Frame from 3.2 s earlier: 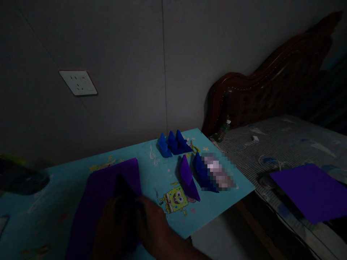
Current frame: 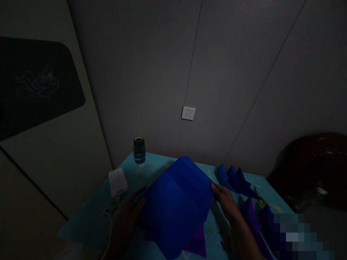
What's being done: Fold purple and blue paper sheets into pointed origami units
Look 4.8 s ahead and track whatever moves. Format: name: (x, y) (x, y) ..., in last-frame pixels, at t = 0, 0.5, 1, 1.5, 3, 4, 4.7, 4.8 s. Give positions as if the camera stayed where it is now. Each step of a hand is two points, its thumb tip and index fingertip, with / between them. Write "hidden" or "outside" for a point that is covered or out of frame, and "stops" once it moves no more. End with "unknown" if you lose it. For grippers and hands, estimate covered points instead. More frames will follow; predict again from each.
blue origami paper: (177, 204) (181, 214) (178, 209) (180, 210) (175, 207) (173, 225) stops
purple origami paper: (253, 222) (253, 222) (253, 222) (253, 222) (253, 222) (252, 222) (177, 190) (176, 190)
left hand: (144, 200)/(146, 192) (161, 218)/(164, 216) unknown
right hand: (210, 184)/(212, 195) (204, 190)/(206, 180) (205, 253)/(202, 237) (202, 253)/(197, 245) (190, 241)/(187, 235) (257, 244)/(256, 238) (184, 197)/(182, 192) (186, 191)/(184, 186)

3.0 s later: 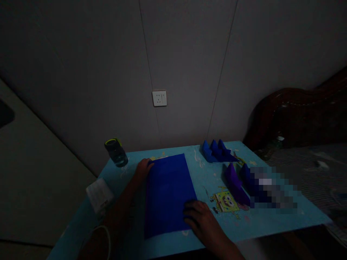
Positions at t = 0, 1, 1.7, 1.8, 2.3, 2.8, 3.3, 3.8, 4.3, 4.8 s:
blue origami paper: (169, 194) (171, 210) stops
purple origami paper: (235, 184) (235, 181) (164, 179) (164, 179) (171, 185) (172, 186) (174, 186) (176, 181) (177, 176) (175, 177)
left hand: (153, 163)/(153, 163) (178, 187)/(182, 182) (161, 172)/(158, 162) (162, 173)/(159, 162) (169, 181)/(163, 163) (170, 184)/(167, 165) (169, 183)/(166, 166) (170, 181)/(170, 169) (172, 181)/(172, 169) (163, 172)/(160, 164)
right hand: (185, 220)/(182, 215) (240, 198)/(239, 193) (172, 184)/(170, 180) (173, 178)/(171, 173) (177, 178)/(178, 173) (179, 177)/(180, 177) (183, 176)/(180, 178) (179, 181)/(181, 176) (179, 180)/(179, 177) (185, 174)/(180, 173)

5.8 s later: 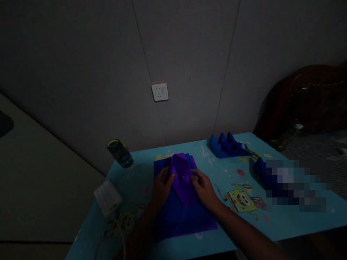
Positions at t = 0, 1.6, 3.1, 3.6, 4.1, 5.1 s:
purple origami paper: (182, 179) (181, 174) (168, 170) (173, 196) (184, 186) (183, 199)
right hand: (190, 176)/(186, 173) (196, 172)/(193, 165) (209, 158)/(202, 161) (200, 213)/(194, 182) (209, 199)/(203, 187) (213, 215)/(204, 204)

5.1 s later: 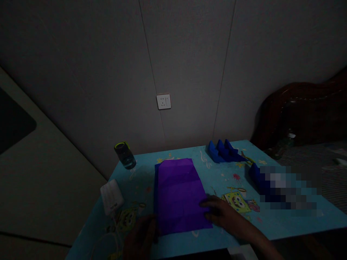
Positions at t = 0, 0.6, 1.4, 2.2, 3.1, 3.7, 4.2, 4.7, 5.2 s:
purple origami paper: (182, 195) (169, 183) stops
blue origami paper: (260, 183) (260, 183) (260, 183) (260, 183) (259, 180) (218, 177) (180, 194) (190, 198) (193, 192)
left hand: (158, 214)/(160, 214) (166, 172)/(165, 165) (172, 174)/(169, 165) (164, 197)/(161, 185) (180, 204)/(179, 189) (190, 201)/(188, 184) (174, 190)/(171, 177) (185, 197)/(183, 182) (192, 200)/(188, 184)
right hand: (209, 215)/(201, 205) (181, 220)/(178, 200) (179, 221)/(177, 201) (198, 196)/(195, 189) (262, 194)/(268, 186) (225, 196)/(219, 190) (187, 213)/(181, 204) (192, 205)/(190, 187) (195, 203)/(194, 185)

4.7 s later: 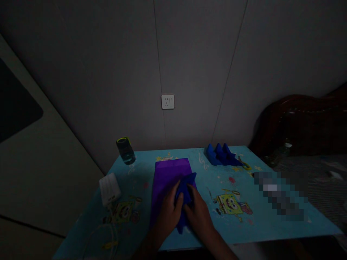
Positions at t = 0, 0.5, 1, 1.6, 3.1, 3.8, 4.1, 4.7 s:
blue origami paper: (185, 195) (190, 189) (187, 189) (183, 193) (180, 199) (180, 201) (182, 197) (184, 193)
left hand: (180, 193)/(180, 180) (187, 197)/(184, 181) (188, 200)/(182, 183) (181, 197)/(179, 185) (169, 190)/(171, 185) (173, 196)/(173, 193) (172, 193)/(173, 187) (165, 187)/(167, 184)
right hand: (187, 202)/(186, 184) (190, 200)/(190, 183) (194, 201)/(186, 185) (187, 198)/(184, 185) (191, 193)/(188, 191) (187, 196)/(182, 192) (191, 192)/(188, 189) (205, 185)/(202, 182)

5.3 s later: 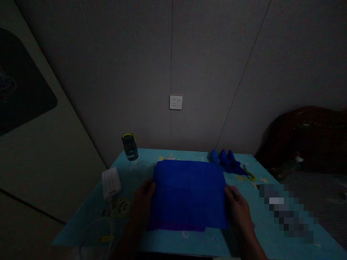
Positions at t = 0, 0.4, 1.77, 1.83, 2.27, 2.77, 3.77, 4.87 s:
blue origami paper: (188, 195) (185, 189) (179, 192) (179, 195) (180, 197) (176, 195) (170, 191) (170, 191)
right hand: (222, 186)/(221, 183) (223, 196)/(218, 192) (196, 203)/(190, 193) (195, 203)/(189, 194) (202, 197)/(201, 186) (198, 214)/(195, 203) (178, 203)/(175, 189) (172, 172)/(170, 168)

